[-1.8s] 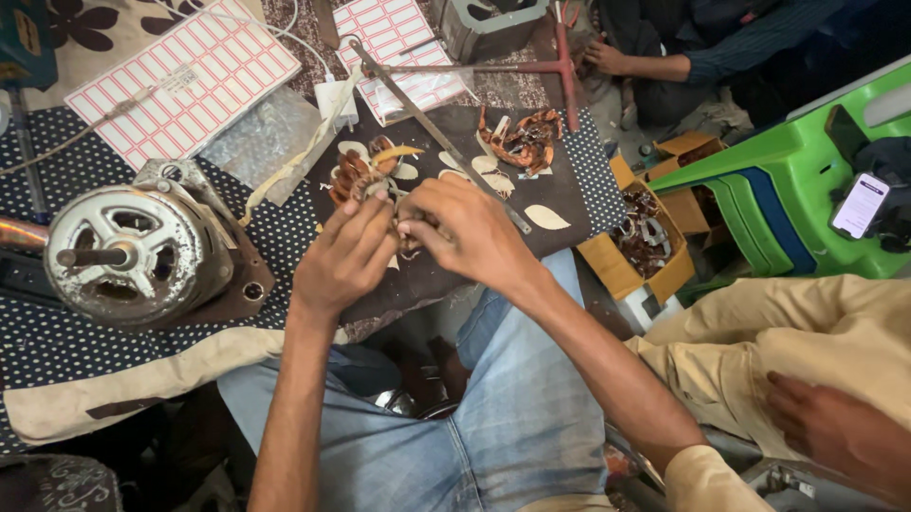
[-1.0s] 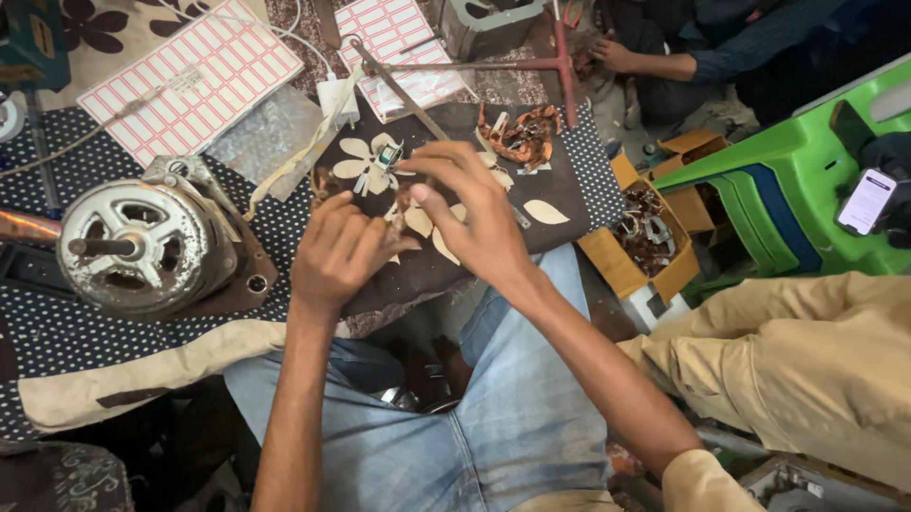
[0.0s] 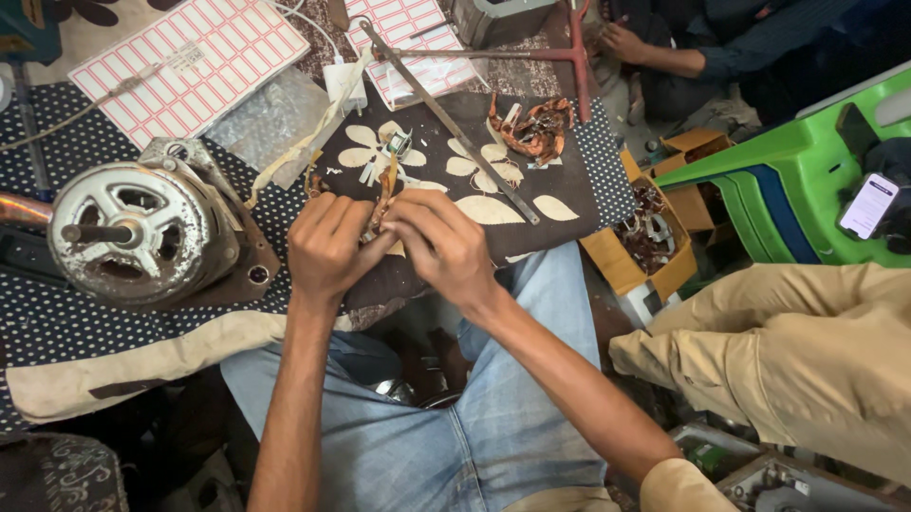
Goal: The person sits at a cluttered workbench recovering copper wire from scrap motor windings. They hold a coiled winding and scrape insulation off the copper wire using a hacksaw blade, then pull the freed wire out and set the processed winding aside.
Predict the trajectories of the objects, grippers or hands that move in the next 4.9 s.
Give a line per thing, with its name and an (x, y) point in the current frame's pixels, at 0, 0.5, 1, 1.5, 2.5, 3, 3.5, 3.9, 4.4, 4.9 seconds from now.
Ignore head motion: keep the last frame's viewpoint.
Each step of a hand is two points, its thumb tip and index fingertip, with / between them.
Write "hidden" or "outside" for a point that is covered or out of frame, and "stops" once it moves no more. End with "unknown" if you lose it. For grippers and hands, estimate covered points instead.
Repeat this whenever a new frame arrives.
copper winding with yellow tape strips: (373, 208) (370, 197) (372, 192) (368, 198) (373, 199) (377, 188) (379, 191) (386, 193) stops
left hand: (390, 223)/(366, 218) (382, 208)/(371, 200) (375, 205)/(373, 195) (367, 208)/(361, 205) (370, 203)/(363, 202) (385, 214)/(378, 189) (386, 215)/(381, 193) (372, 206)/(380, 185) (372, 207)/(380, 185) (381, 210)/(385, 195)
right hand: (393, 220)/(394, 206) (401, 218)/(406, 212) (399, 220)/(398, 215) (398, 222)/(398, 214) (393, 223)/(394, 214) (397, 223)/(397, 213) (397, 221)/(400, 212) (402, 224)/(411, 213) (403, 230)/(409, 225) (429, 216)/(423, 194)

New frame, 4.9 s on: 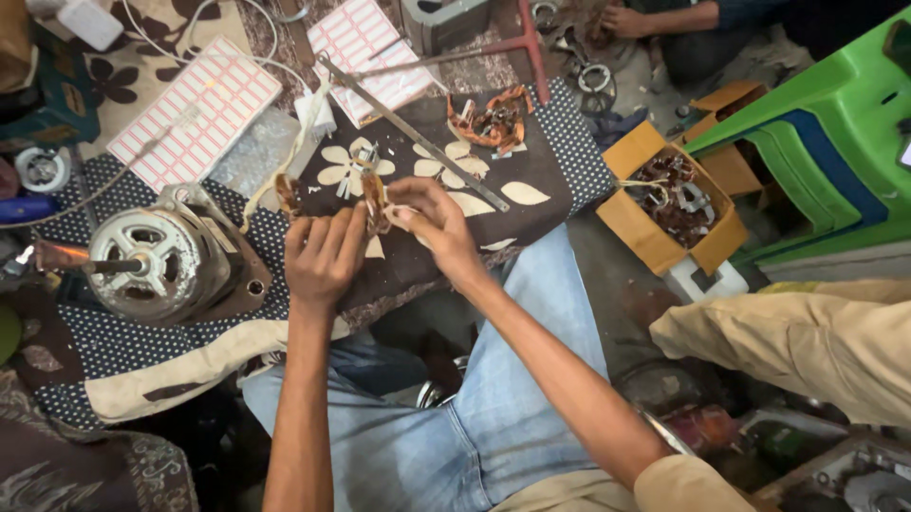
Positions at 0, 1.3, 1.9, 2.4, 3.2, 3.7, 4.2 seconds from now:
copper winding with yellow tape strips: (364, 205) (372, 219) (358, 225) (318, 253) (361, 336) (362, 393) (384, 408)
left hand: (361, 217)/(360, 204) (380, 253)/(369, 236) (361, 254)/(352, 238) (279, 286)/(299, 266) (271, 361)/(315, 338) (286, 364)/(322, 365) (313, 443)/(353, 414)
right hand: (404, 216)/(397, 197) (396, 252)/(371, 220) (378, 244)/(376, 236) (364, 286)/(354, 260) (378, 385)/(364, 370) (380, 413)/(379, 400) (398, 422)/(388, 409)

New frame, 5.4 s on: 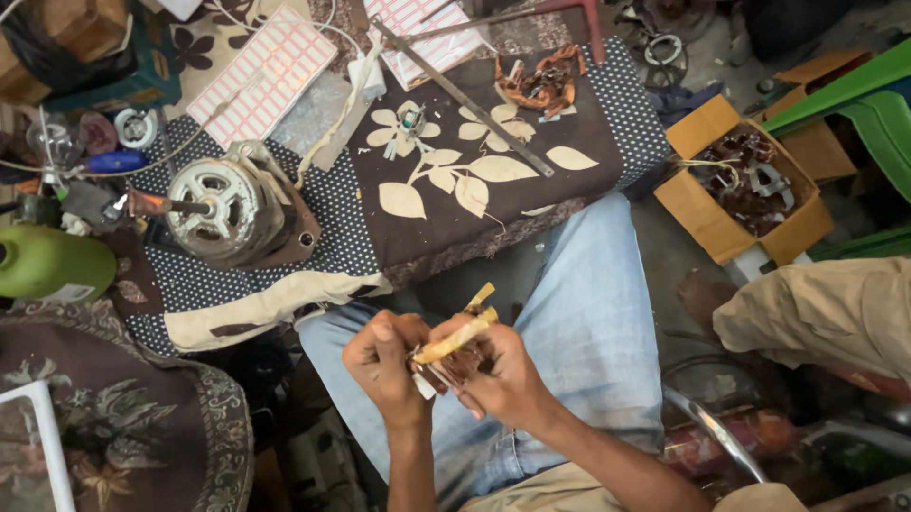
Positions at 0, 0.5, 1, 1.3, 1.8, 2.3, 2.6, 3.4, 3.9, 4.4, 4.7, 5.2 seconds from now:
copper winding with yellow tape strips: (455, 353) (446, 321) (452, 313) (459, 287) (443, 285) (442, 268) (441, 273) (454, 289) (463, 290) (450, 291) (441, 290) (444, 297)
small white insulation piece: (423, 385) (429, 355) (432, 348) (451, 318) (456, 322) (471, 302) (455, 312) (451, 333) (460, 330) (462, 325) (454, 326) (452, 342)
left hand: (383, 323)/(407, 359) (374, 300)/(414, 335) (373, 293)/(414, 325) (413, 271)/(438, 301) (435, 295)/(432, 310) (450, 313)/(443, 314) (428, 323)/(433, 310) (420, 326)/(434, 315) (435, 318)/(445, 329) (437, 320)/(437, 323) (432, 319)/(432, 321) (422, 317)/(428, 324)
right hand: (453, 377)/(430, 357) (447, 347)/(430, 336) (450, 359)/(451, 353) (472, 324)/(466, 325) (465, 331)/(463, 312) (462, 321)/(471, 293) (459, 324)/(469, 302) (450, 349)/(461, 320) (465, 341)/(470, 323) (468, 340)/(480, 311) (463, 333)/(472, 311) (464, 348)/(475, 337)

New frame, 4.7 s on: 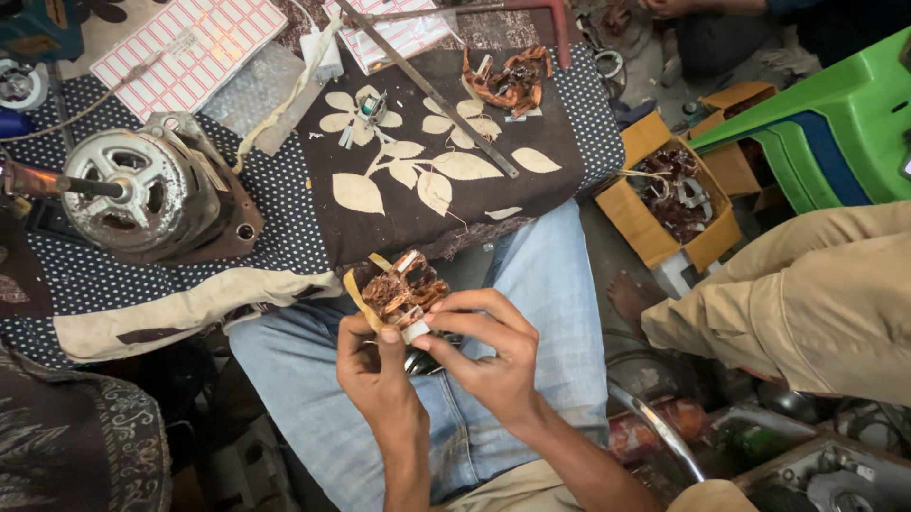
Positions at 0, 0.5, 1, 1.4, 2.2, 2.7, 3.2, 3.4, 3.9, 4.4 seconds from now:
copper winding with yellow tape strips: (401, 293) (404, 301) (401, 308) (395, 275) (421, 236) (421, 239) (417, 231) (422, 231) (420, 236) (422, 251)
small white insulation piece: (416, 331) (412, 348) (475, 234) hidden hidden hidden hidden hidden hidden hidden
left hand: (391, 324)/(390, 326) (380, 322)/(385, 328) (350, 325)/(368, 323) (350, 282)/(375, 274) (381, 243)/(395, 245) (384, 243)/(401, 256) (385, 244)/(403, 253) (388, 244)/(408, 253) (404, 251)/(409, 256) (428, 285)/(413, 257)
right hand: (424, 339)/(435, 316) (425, 355)/(438, 343) (476, 241)/(488, 233) (478, 179)/(478, 166) (418, 275)/(418, 249) (419, 279)/(417, 251) (421, 274)/(428, 258) (421, 275)/(429, 259) (433, 275)/(436, 266) (448, 278)/(450, 270)

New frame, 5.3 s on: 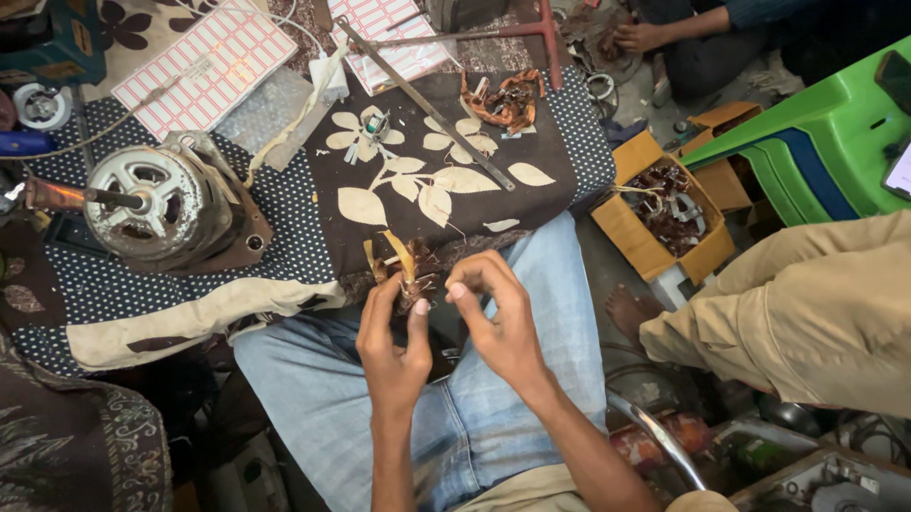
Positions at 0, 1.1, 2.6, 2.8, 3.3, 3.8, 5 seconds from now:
copper winding with yellow tape strips: (408, 273) (411, 291) (422, 305) (424, 307) (421, 319) (423, 317) (407, 322)
left hand: (420, 302)/(404, 273) (439, 308)/(432, 277) (436, 327)/(433, 295) (436, 328)/(433, 298) (439, 335)/(431, 302) (443, 343)/(440, 308) (430, 346)/(414, 311)
right hand: (447, 289)/(449, 286) (459, 290)/(458, 288) (459, 300)/(452, 291) (468, 294)/(462, 287) (461, 322)/(463, 309) (473, 306)/(473, 299) (445, 329)/(443, 303)

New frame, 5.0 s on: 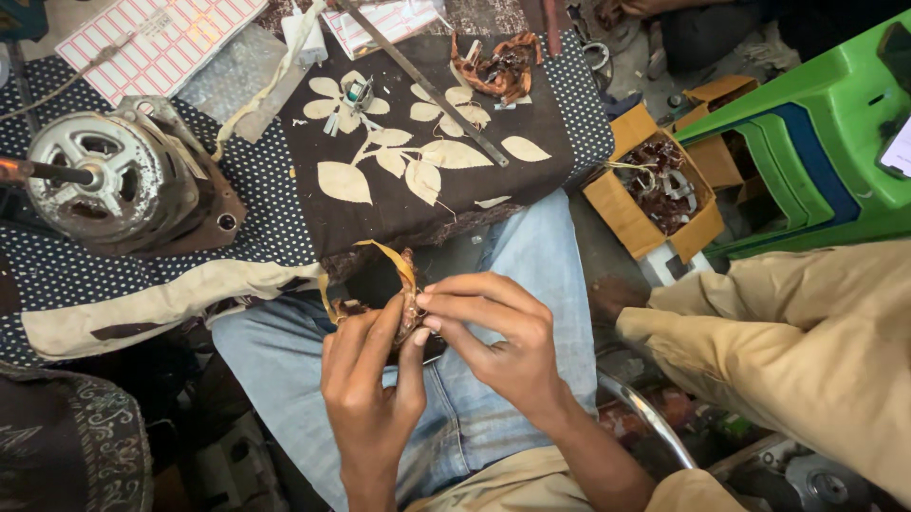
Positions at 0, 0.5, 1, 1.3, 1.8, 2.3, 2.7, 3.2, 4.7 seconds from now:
copper winding with yellow tape strips: (394, 307) (406, 319) (403, 325) (391, 311) (382, 313) (402, 302) (394, 323) (407, 350) (372, 330)
left hand: (419, 331)/(402, 296) (424, 338)/(411, 300) (420, 343)/(410, 305) (413, 333)/(403, 298) (407, 333)/(394, 305) (387, 328)/(386, 302) (357, 345)/(374, 313) (405, 350)/(390, 312) (338, 367)/(311, 368)
right hand: (435, 314)/(432, 287) (443, 309)/(437, 296) (440, 320)/(438, 307) (441, 328)/(439, 319) (456, 301)/(459, 294) (424, 324)/(429, 323) (443, 304)/(445, 296) (473, 349)/(475, 350) (426, 298)/(424, 306)

